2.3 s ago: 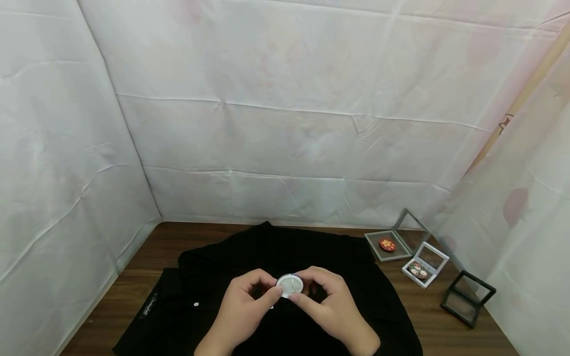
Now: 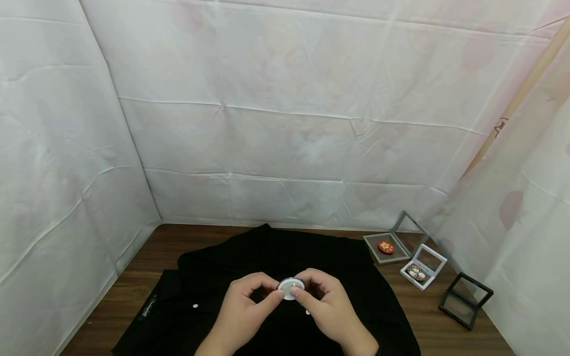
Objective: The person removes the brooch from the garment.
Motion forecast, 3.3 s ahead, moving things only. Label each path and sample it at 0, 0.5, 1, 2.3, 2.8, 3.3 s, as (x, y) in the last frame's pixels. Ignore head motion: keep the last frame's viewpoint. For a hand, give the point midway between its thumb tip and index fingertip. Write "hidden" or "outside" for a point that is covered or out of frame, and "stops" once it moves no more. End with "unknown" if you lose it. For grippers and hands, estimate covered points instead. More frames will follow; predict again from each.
round purple and yellow brooch with white back: (291, 289) (290, 290) (294, 300) (313, 294) (372, 277) hidden
left hand: (282, 295) (282, 294) (285, 299) (265, 301) (248, 302) unknown
right hand: (290, 289) (290, 290) (293, 292) (308, 300) (365, 280) unknown

